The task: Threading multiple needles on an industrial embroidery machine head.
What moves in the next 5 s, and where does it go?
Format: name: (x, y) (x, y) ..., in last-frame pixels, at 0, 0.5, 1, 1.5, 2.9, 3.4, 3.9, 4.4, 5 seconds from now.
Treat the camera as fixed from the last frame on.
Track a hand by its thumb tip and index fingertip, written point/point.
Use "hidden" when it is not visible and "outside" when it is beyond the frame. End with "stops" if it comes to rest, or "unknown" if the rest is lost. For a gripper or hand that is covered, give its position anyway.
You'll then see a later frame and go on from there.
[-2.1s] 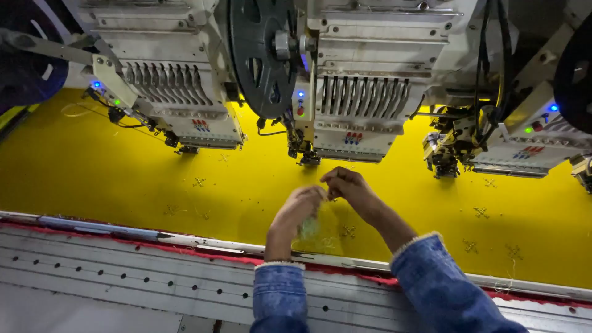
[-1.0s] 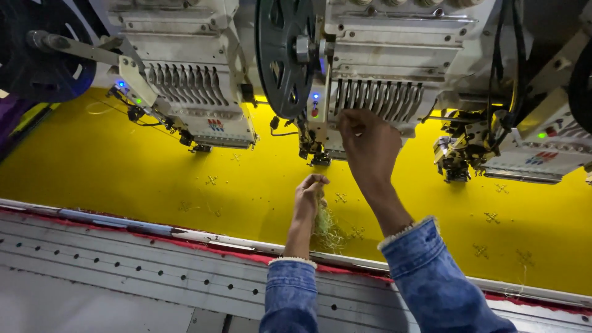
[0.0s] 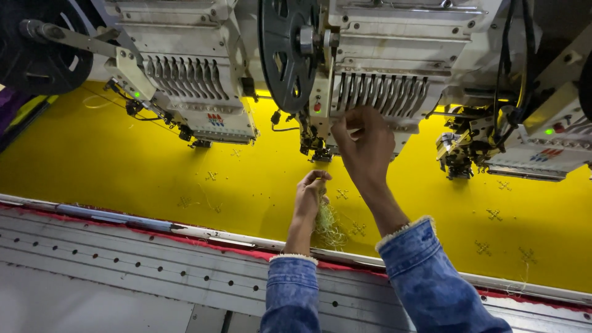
tangled bundle of pale green thread: (326, 221) (322, 226) (286, 247) (318, 227) (322, 222) (311, 212) (313, 196) (303, 187) (296, 187)
left hand: (324, 182)/(330, 177) (323, 188)/(332, 186) (304, 220)/(310, 224) (319, 188)/(325, 184) (313, 193)/(319, 193) (304, 190)/(315, 191) (298, 181)/(298, 167) (309, 191)/(301, 188) (300, 194)/(300, 193)
right hand: (342, 120)/(344, 118) (337, 167)/(337, 173) (344, 163)/(332, 160) (347, 301)/(321, 319) (335, 181)/(329, 183) (337, 176)/(335, 176) (335, 179)/(331, 182) (334, 179)/(330, 182) (317, 189)/(311, 189)

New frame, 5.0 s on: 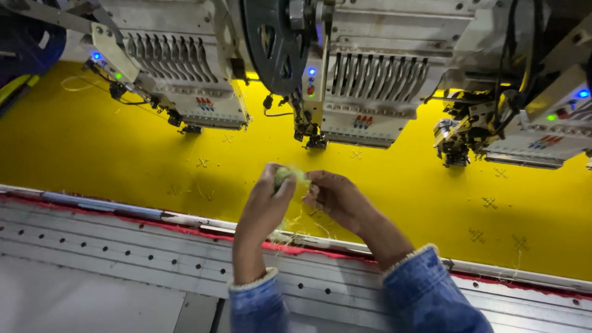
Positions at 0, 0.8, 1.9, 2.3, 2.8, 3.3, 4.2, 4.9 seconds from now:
tangled bundle of pale green thread: (286, 177) (292, 182) (287, 200) stops
left hand: (294, 182)/(294, 181) (301, 177)/(293, 170) (283, 182)/(283, 172) (307, 172)/(312, 159) (325, 121)/(334, 113) (339, 114)/(334, 111) (331, 115)/(333, 121) (328, 108)/(329, 104)
right hand: (312, 177)/(306, 177) (314, 165)/(317, 165) (353, 63)/(348, 53) (347, 59)/(346, 59) (342, 107)/(346, 108) (338, 187)/(341, 185) (349, 118)/(343, 119) (346, 110)/(349, 104)

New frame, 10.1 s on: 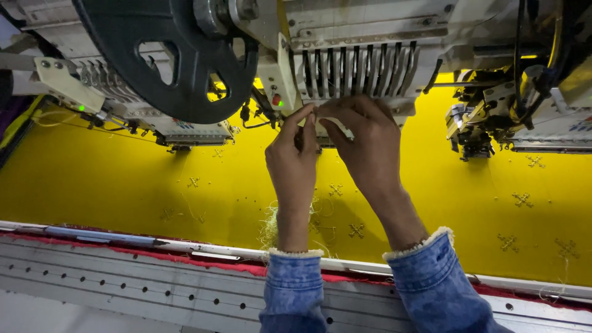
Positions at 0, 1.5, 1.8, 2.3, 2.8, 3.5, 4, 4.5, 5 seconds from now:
thin strand of embroidery thread: (314, 110) (314, 106) (313, 112) (311, 125) (312, 80) (313, 89) (312, 105) (310, 121) (308, 136)
left hand: (308, 121)/(312, 103) (313, 112)/(314, 104) (296, 116)/(305, 129) (302, 125)/(310, 125) (289, 94)/(295, 80) (305, 96)/(301, 91) (317, 131)/(306, 120) (311, 157)/(311, 154) (295, 139)/(304, 150)
right hand: (326, 116)/(319, 105) (334, 117)/(319, 105) (347, 117)/(325, 101) (319, 133)/(306, 115) (331, 78)/(333, 78) (330, 93)/(332, 86) (348, 270)/(348, 268) (311, 212)/(282, 134) (324, 127)/(310, 134)

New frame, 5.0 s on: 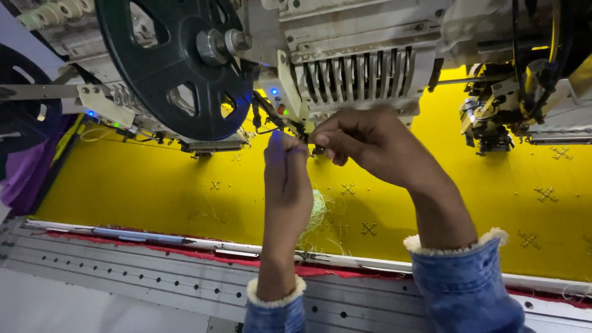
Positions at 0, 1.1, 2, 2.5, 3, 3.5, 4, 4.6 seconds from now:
thin strand of embroidery thread: (310, 143) (315, 88) (313, 88) (314, 88) (314, 90) (313, 89) hidden hidden
left hand: (297, 147)/(306, 156) (302, 105)/(297, 83) (304, 99)/(300, 76) (306, 103)/(303, 77) (306, 99)/(303, 76) (304, 97)/(299, 78) (305, 120)/(301, 128) (285, 174)/(279, 163)
right hand: (324, 134)/(312, 141) (334, 99)/(329, 90) (327, 98)/(324, 86) (330, 99)/(324, 86) (328, 99)/(324, 89) (331, 96)/(324, 80) (331, 158)/(330, 157) (315, 181)/(303, 171)

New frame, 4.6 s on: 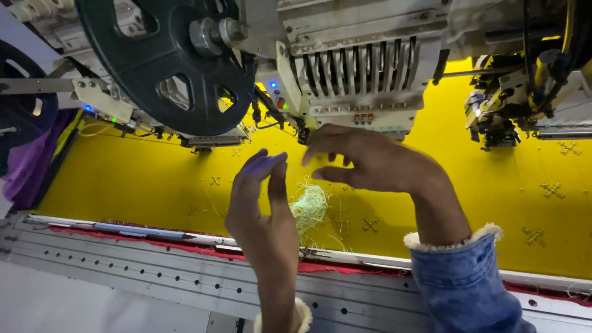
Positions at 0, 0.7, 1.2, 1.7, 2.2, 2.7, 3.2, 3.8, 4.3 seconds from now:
thin strand of embroidery thread: hidden (322, 155) (312, 172) (313, 165) (313, 158) (314, 151) (311, 152) (313, 154) (308, 155)
left hand: (286, 169)/(279, 158) (308, 175)/(321, 160) (304, 170)/(315, 187) (298, 187)/(292, 169) (304, 141)/(306, 137) (308, 154)/(309, 152) (308, 156)/(307, 152) (308, 163)/(308, 157) (305, 166)/(306, 157)
right hand: (316, 176)/(304, 166) (326, 148)/(332, 152) (320, 169)/(317, 173) (329, 226)/(315, 231) (320, 229)/(297, 222) (316, 144)/(318, 100) (312, 163)/(318, 107) (313, 149)/(309, 99) (300, 158)/(316, 101)

